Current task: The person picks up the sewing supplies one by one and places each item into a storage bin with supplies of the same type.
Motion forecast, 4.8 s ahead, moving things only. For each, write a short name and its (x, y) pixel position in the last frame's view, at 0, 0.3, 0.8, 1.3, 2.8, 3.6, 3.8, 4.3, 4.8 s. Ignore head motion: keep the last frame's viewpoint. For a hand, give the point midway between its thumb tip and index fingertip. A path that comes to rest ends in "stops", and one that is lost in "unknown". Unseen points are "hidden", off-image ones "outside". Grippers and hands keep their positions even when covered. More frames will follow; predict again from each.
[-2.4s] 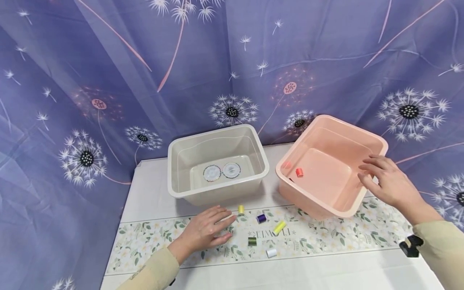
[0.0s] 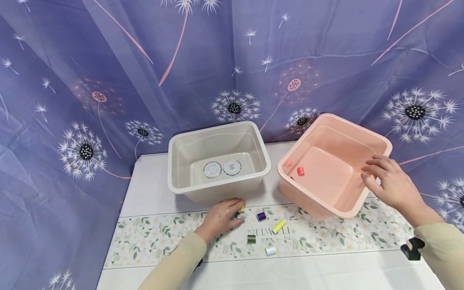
short yellow thread spool: (242, 209) (242, 209) (240, 209) (238, 209) (250, 210) (276, 198) (281, 194) (294, 182) (300, 173)
left hand: (247, 211) (247, 210) (244, 210) (242, 211) (254, 211) (279, 200) (284, 196) (297, 182) (303, 173)

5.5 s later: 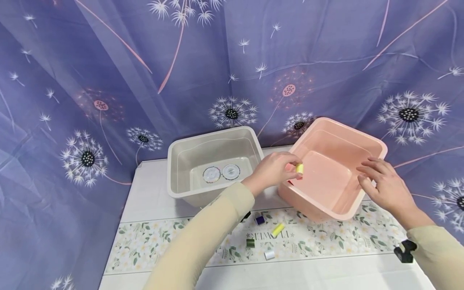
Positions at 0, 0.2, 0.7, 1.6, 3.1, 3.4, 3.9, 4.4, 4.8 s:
left hand: (305, 171) (306, 170) (307, 173) (313, 169) (285, 193) (273, 200) (256, 216) (249, 224) (247, 228)

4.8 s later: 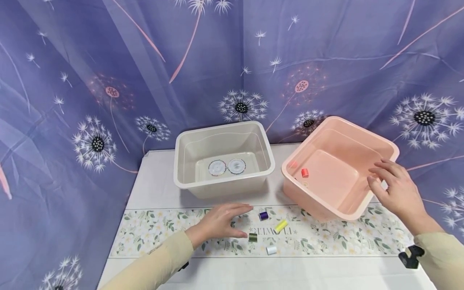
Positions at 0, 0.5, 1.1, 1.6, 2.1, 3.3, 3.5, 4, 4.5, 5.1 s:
dark green thread spool: (253, 237) (253, 237) (253, 237) (253, 237) (253, 237) (257, 229) (260, 225) (272, 211) (288, 193) (301, 176)
left hand: (252, 223) (251, 226) (253, 232) (254, 235) (255, 237) (261, 231) (264, 227) (275, 212) (291, 194) (306, 178)

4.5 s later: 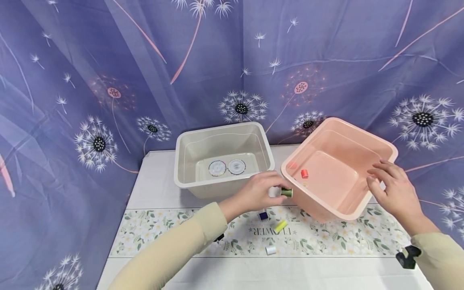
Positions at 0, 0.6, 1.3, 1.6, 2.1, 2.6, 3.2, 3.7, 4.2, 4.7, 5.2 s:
dark green thread spool: (287, 193) (300, 176) (309, 167) (312, 166) (315, 166) hidden hidden hidden hidden hidden hidden
left hand: (290, 193) (305, 178) (314, 170) (315, 168) (318, 168) (320, 166) (319, 169) (310, 175) (302, 183) (289, 190) (280, 199)

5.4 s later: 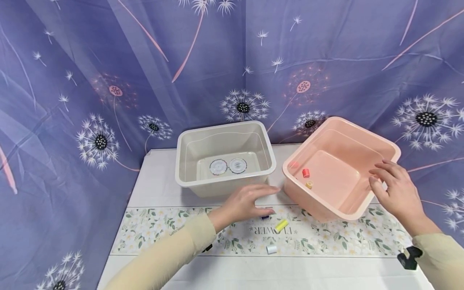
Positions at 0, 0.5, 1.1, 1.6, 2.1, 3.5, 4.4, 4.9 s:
purple thread spool: (265, 217) (265, 217) (265, 217) (265, 217) (265, 217) (263, 214) (266, 207) (273, 203)
left hand: (279, 202) (275, 207) (270, 209) (268, 210) (268, 214) (267, 216) (270, 210) (275, 205)

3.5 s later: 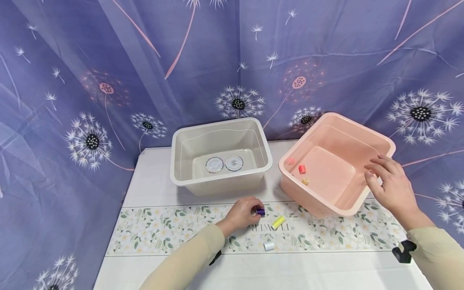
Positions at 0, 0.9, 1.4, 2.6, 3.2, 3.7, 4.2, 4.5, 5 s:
purple thread spool: (260, 212) (263, 205) (269, 201) (293, 177) (305, 165) (312, 158) (318, 157) (321, 156) (323, 162)
left hand: (264, 214) (267, 207) (272, 203) (295, 178) (310, 167) (315, 159) (321, 158) (324, 157) (325, 163)

